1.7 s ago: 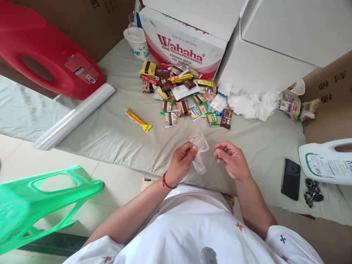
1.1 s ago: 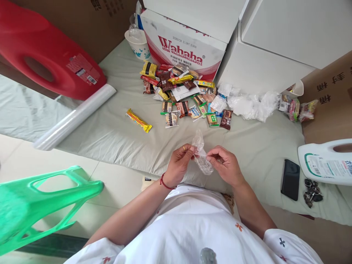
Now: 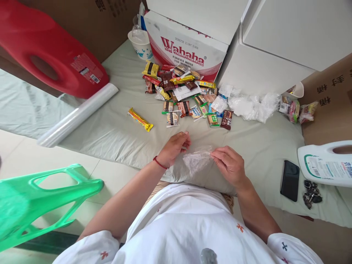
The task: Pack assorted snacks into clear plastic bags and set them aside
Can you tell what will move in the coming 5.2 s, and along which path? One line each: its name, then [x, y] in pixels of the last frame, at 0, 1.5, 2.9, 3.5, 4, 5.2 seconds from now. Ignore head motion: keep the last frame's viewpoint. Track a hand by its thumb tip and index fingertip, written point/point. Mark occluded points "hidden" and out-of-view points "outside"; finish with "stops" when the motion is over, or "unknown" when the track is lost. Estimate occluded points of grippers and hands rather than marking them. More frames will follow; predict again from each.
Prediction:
clear plastic wrap sheet: [197, 159] [182, 144] [184, 144] [198, 142] [205, 146] [209, 150]
left hand: [193, 133]/[191, 142] [148, 119]/[151, 130] [166, 139]/[173, 142] [159, 122]/[156, 124] [204, 160]/[208, 142] [199, 155]/[202, 140]
right hand: [213, 155]/[208, 156] [205, 145]/[207, 146] [189, 136]/[191, 139] [231, 133]/[235, 136] [230, 132]/[231, 136] [227, 150]/[231, 143]

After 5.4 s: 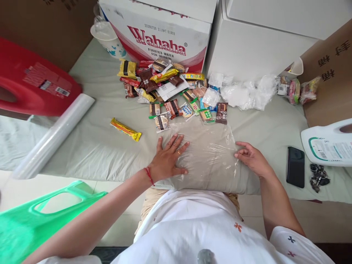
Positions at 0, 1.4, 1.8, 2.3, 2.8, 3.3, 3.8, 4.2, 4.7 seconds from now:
clear plastic wrap sheet: [208, 152] [192, 161] stops
white snack packet: [172, 89] [163, 91] [184, 97] [175, 153] [171, 158] stops
yellow snack bar: [164, 75] [164, 75] [164, 75] [164, 75] [157, 79] [182, 89] [192, 86] [184, 96] [173, 99]
brown snack packet: [175, 80] [175, 80] [175, 80] [175, 80] [180, 87] [184, 94] [187, 99] [186, 111] [169, 112]
left hand: [188, 171]/[188, 144] [178, 149]/[179, 136] [177, 149]/[178, 136] [174, 150]/[177, 136] stops
right hand: [234, 154]/[235, 144] [173, 92]/[167, 85] [184, 105]/[184, 99] [183, 149]/[180, 131] [164, 92]/[159, 68] [189, 94]/[184, 90] [192, 97]/[194, 90] [184, 106]/[190, 100] [166, 107]/[177, 104]

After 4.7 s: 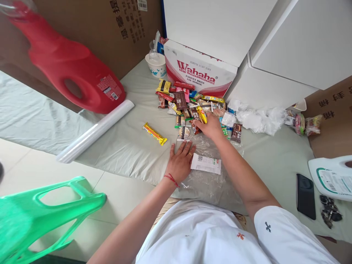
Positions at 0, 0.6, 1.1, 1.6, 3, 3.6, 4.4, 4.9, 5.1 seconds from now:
clear plastic wrap sheet: [209, 175] [209, 175] [209, 175] [211, 159] [208, 165] stops
yellow snack bar: [202, 115] [206, 161] [207, 161] [212, 118] stops
brown snack packet: [196, 125] [202, 166] [201, 166] [206, 166] [205, 165] [205, 163] stops
left hand: [193, 158]/[196, 147] [192, 158]/[196, 146] [194, 157]/[196, 146] [189, 156]/[191, 145] [183, 154]/[181, 163] [195, 160]/[204, 148] [185, 176]/[201, 167] [185, 175]/[194, 170] [183, 174]/[186, 173]
right hand: [194, 120]/[202, 119] [209, 172]/[206, 158] [206, 171]/[204, 158] [210, 132]/[208, 128] [216, 167]/[213, 169] [210, 158]/[208, 161] [210, 154]/[208, 156] [219, 163]/[215, 164] [220, 162]/[217, 163]

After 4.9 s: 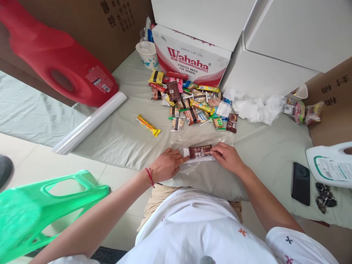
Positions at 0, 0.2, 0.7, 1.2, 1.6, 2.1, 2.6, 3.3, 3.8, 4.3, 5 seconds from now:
clear plastic wrap sheet: [199, 153] [199, 154] [200, 154] [201, 153] [198, 151] [206, 149] [208, 147] [209, 145] [208, 145] [205, 151] [205, 154]
white snack packet: [198, 158] [198, 158] [200, 158] [202, 157] [201, 157] [209, 155] [210, 155] [210, 155] [210, 155] [201, 156] [202, 156]
brown snack packet: [200, 152] [200, 152] [202, 153] [202, 152] [200, 150] [208, 148] [208, 150] [208, 150] [208, 149] [205, 149] [203, 151]
left hand: [179, 165]/[188, 160] [177, 164]/[180, 163] [177, 164]/[179, 165] [181, 161]/[180, 167] [162, 156]/[164, 154] [202, 153]/[207, 144] [202, 154]/[206, 145] [201, 154]/[206, 145] [202, 154]/[206, 145] [191, 161]/[196, 160] [179, 154]/[176, 153]
right hand: [211, 152]/[209, 153] [213, 151]/[210, 153] [213, 153]/[210, 154] [213, 151]/[211, 152] [207, 143]/[207, 146] [214, 149]/[213, 141] [237, 139]/[237, 143] [217, 127]/[215, 122] [202, 126]/[203, 126] [205, 162]/[201, 163] [220, 163]/[215, 165]

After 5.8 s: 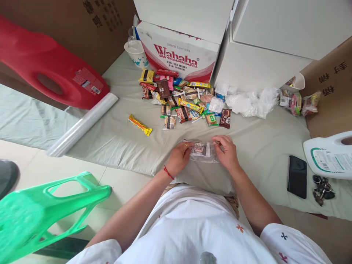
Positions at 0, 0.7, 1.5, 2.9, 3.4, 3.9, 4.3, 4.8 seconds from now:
clear plastic wrap sheet: [201, 151] [201, 151] [196, 145] [199, 157] [245, 149] [309, 103] stops
white snack packet: [200, 153] [199, 156] hidden [199, 157] [245, 149] [309, 103] stops
left hand: [189, 149]/[195, 148] [196, 152]/[198, 147] [192, 152]/[198, 143] [201, 145]/[197, 139] [186, 151]/[184, 145] [163, 155]/[165, 153] [167, 156]/[170, 155] [169, 159]/[172, 157]
right hand: [213, 143]/[209, 138] [208, 144]/[212, 149] [192, 159]/[188, 150] [200, 154]/[197, 158] [248, 151]/[250, 153] unknown

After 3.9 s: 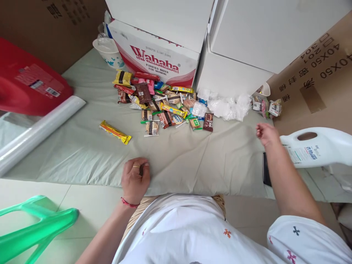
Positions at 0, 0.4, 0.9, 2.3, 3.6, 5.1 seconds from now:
crumpled clear plastic sheet: [199, 109] [199, 109] hidden [187, 148] [184, 164] [187, 159]
left hand: [145, 164]/[148, 162] [150, 164]/[153, 162] [152, 167]/[156, 165] [181, 151]/[175, 151] [188, 159]/[182, 163] [182, 148]/[176, 149]

